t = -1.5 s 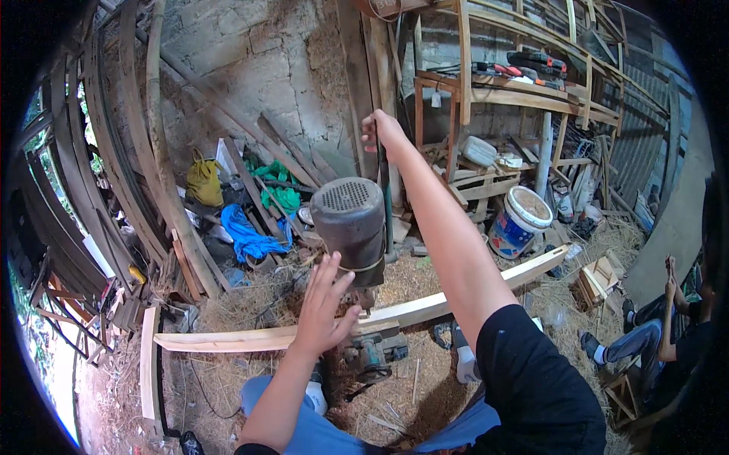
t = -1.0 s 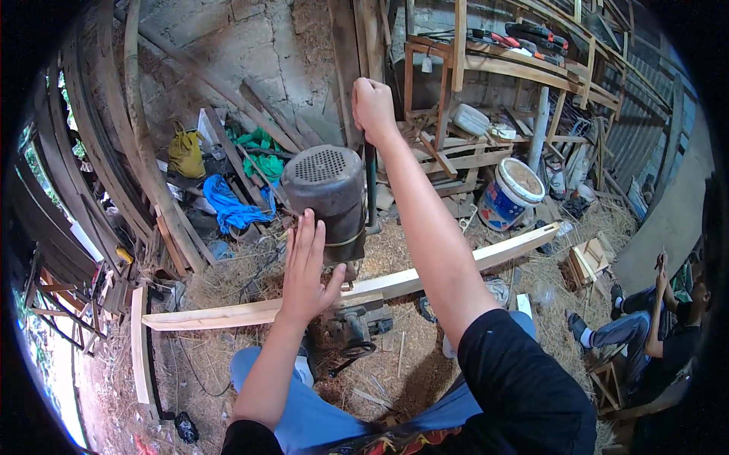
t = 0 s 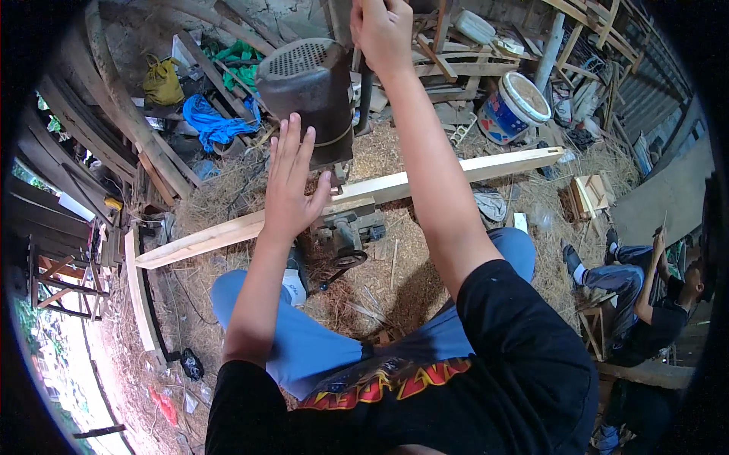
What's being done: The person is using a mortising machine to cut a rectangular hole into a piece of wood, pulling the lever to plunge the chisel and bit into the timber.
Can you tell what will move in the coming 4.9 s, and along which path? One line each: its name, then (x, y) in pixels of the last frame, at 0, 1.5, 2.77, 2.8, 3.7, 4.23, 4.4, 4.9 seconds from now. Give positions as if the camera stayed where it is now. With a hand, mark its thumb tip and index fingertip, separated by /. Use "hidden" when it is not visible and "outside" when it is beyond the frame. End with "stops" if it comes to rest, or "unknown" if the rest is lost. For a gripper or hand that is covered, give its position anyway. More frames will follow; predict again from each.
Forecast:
black mortiser feed lever: (367, 71) (374, 88) (383, 91) (384, 92) (388, 104) (393, 106) (383, 82) (366, 56)
left hand: (322, 174)/(313, 127) (316, 167)/(305, 118) (313, 160)/(295, 114) (313, 160)/(295, 114) (302, 170)/(298, 124) (293, 177)/(293, 143) (285, 180)/(285, 159) (297, 187)/(289, 191)
right hand: outside/(362, 15) (373, 21)/(374, 53) (384, 70)/(382, 94) (384, 76)/(383, 97) (397, 94)/(389, 113) (382, 121)/(377, 111) (374, 112)/(374, 105) (359, 71)/(361, 65)

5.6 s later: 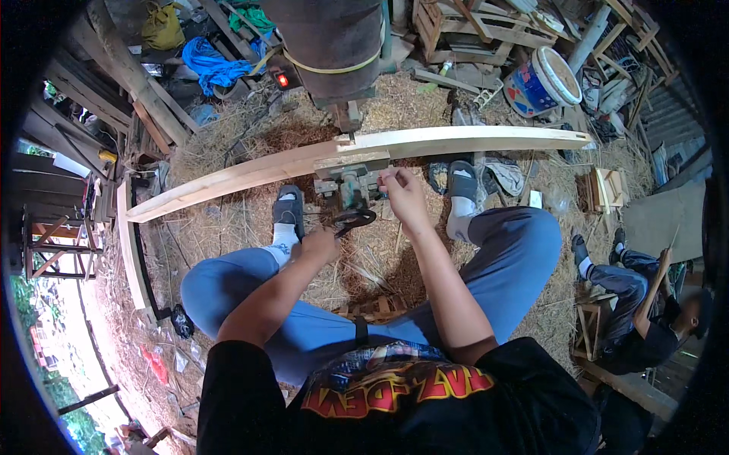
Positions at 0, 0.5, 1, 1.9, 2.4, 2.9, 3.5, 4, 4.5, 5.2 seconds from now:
black mortiser feed lever: hidden hidden hidden hidden hidden outside outside outside outside (417, 9)
left hand: (335, 239)/(326, 230) (346, 242)/(333, 242) (344, 240)/(335, 242) (334, 249)/(325, 246) (335, 196)/(335, 179) (351, 140)/(352, 120) (368, 125)/(378, 102) (353, 127)/(361, 107) (344, 131)/(356, 112) (337, 127)/(347, 110)
right hand: (384, 174)/(380, 175) (385, 182)/(381, 186) (381, 179)/(377, 187) (376, 174)/(371, 181) (396, 158)/(390, 158) outside outside outside outside outside

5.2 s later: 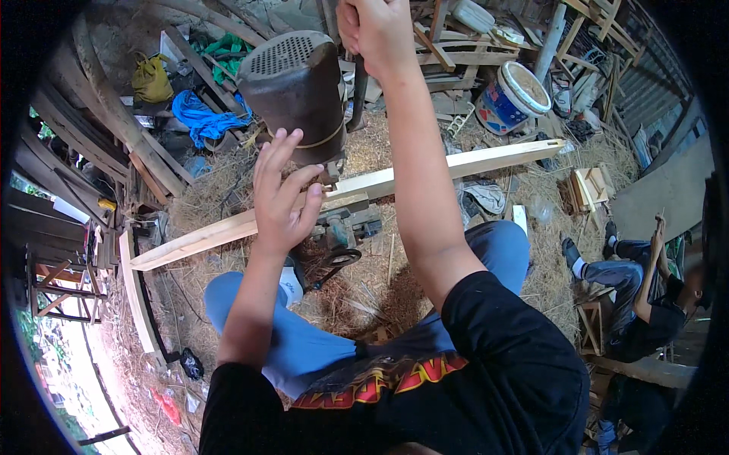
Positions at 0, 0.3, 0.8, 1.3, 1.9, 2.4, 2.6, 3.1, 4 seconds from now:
black mortiser feed lever: (360, 75) (362, 82) (369, 79) (385, 74) (390, 80) (385, 107) (380, 97) (349, 42) hidden
left hand: (311, 185)/(317, 169) (309, 183)/(315, 165) (309, 175)/(309, 154) (312, 178)/(311, 151) (303, 181)/(305, 160) (291, 194)/(293, 176) (288, 200)/(293, 187) (294, 214)/(292, 211) (336, 272)/(328, 275)
right hand: outside/(350, 25) outside/(354, 32) (362, 25)/(367, 64) (376, 59)/(373, 89) (377, 115)/(378, 123) (364, 139)/(380, 95) (353, 138)/(380, 102) (368, 69)/(354, 61) (377, 217)/(368, 219)

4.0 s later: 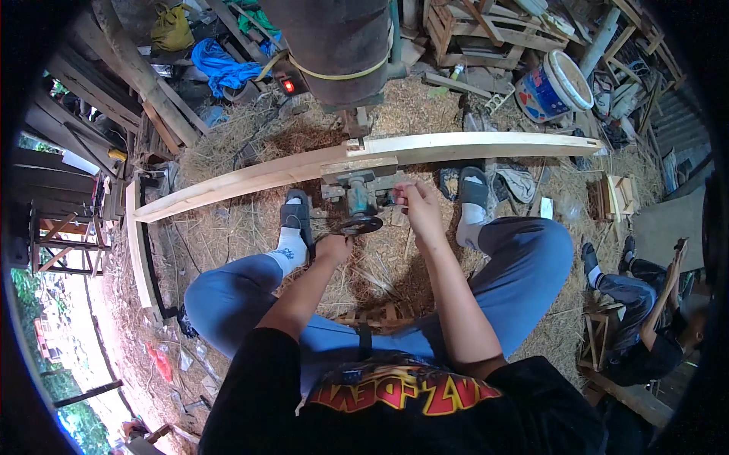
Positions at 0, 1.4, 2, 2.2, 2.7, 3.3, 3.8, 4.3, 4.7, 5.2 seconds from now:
left hand: (351, 238)/(342, 241) (350, 241)/(350, 230) (347, 242)/(346, 235) (331, 251)/(328, 246) (322, 170)/(322, 152) (366, 147)/(372, 123) (371, 146)/(378, 125) (371, 146)/(378, 127) (367, 143)/(374, 128) (363, 142)/(370, 128)
right hand: (406, 185)/(396, 186) (399, 185)/(388, 186) (398, 180)/(390, 183) (405, 176)/(397, 178) (421, 129)/(410, 130) outside outside outside outside outside

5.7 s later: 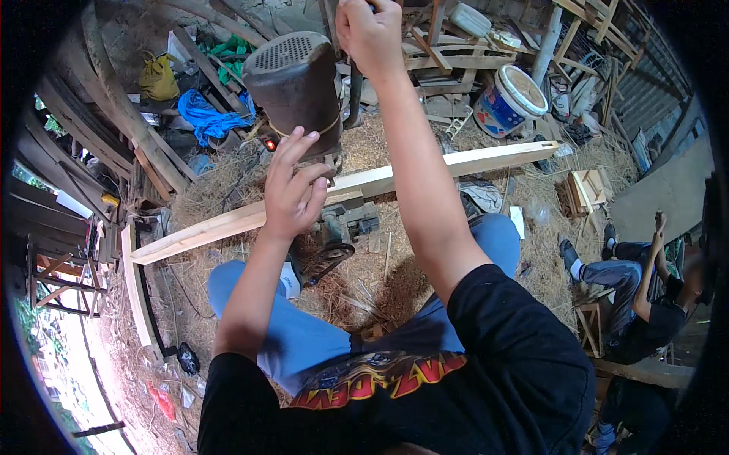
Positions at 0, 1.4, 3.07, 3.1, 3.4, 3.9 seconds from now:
black mortiser feed lever: (355, 73) (365, 91) (374, 59) (366, 48) (352, 36) (344, 32)
left hand: (319, 178)/(325, 168) (314, 171)/(318, 157) (275, 210)/(287, 196) (276, 211)/(288, 198) (282, 219)/(291, 208) (315, 256)/(311, 257)
right hand: outside/(342, 20) (363, 38)/(355, 67) (351, 110)/(372, 76) (348, 106)/(368, 73) (359, 56)/(356, 36) (371, 216)/(361, 219)

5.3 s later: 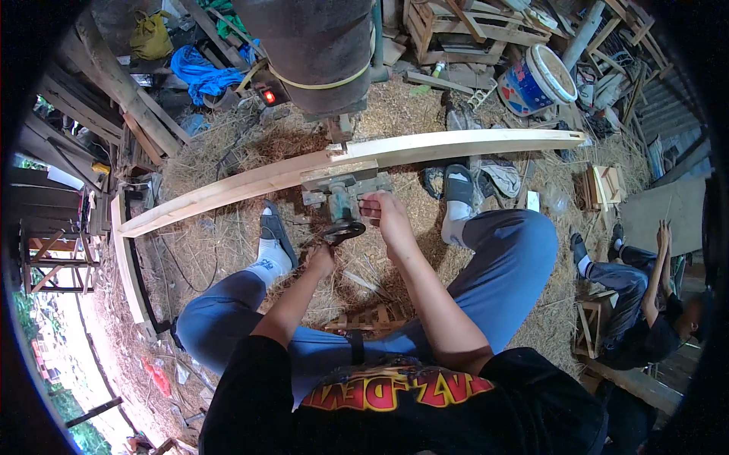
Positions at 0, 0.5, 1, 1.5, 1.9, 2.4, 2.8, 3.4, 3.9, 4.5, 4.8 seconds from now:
left hand: (331, 256)/(330, 238) (335, 255)/(336, 243) (333, 254)/(333, 242) (333, 253)/(335, 237) (339, 253)/(337, 244) (340, 253)/(336, 243) (334, 254)/(330, 250) (297, 170)/(296, 136) (331, 167)/(331, 138) (352, 181)/(355, 147) (355, 178)/(359, 146)
right hand: (380, 193)/(364, 197) (392, 191)/(375, 192) (385, 192)/(370, 194) (388, 193)/(374, 194) (389, 195)/(376, 197) (390, 193)/(376, 196) (391, 189)/(379, 193) (434, 107)/(418, 104) outside outside outside

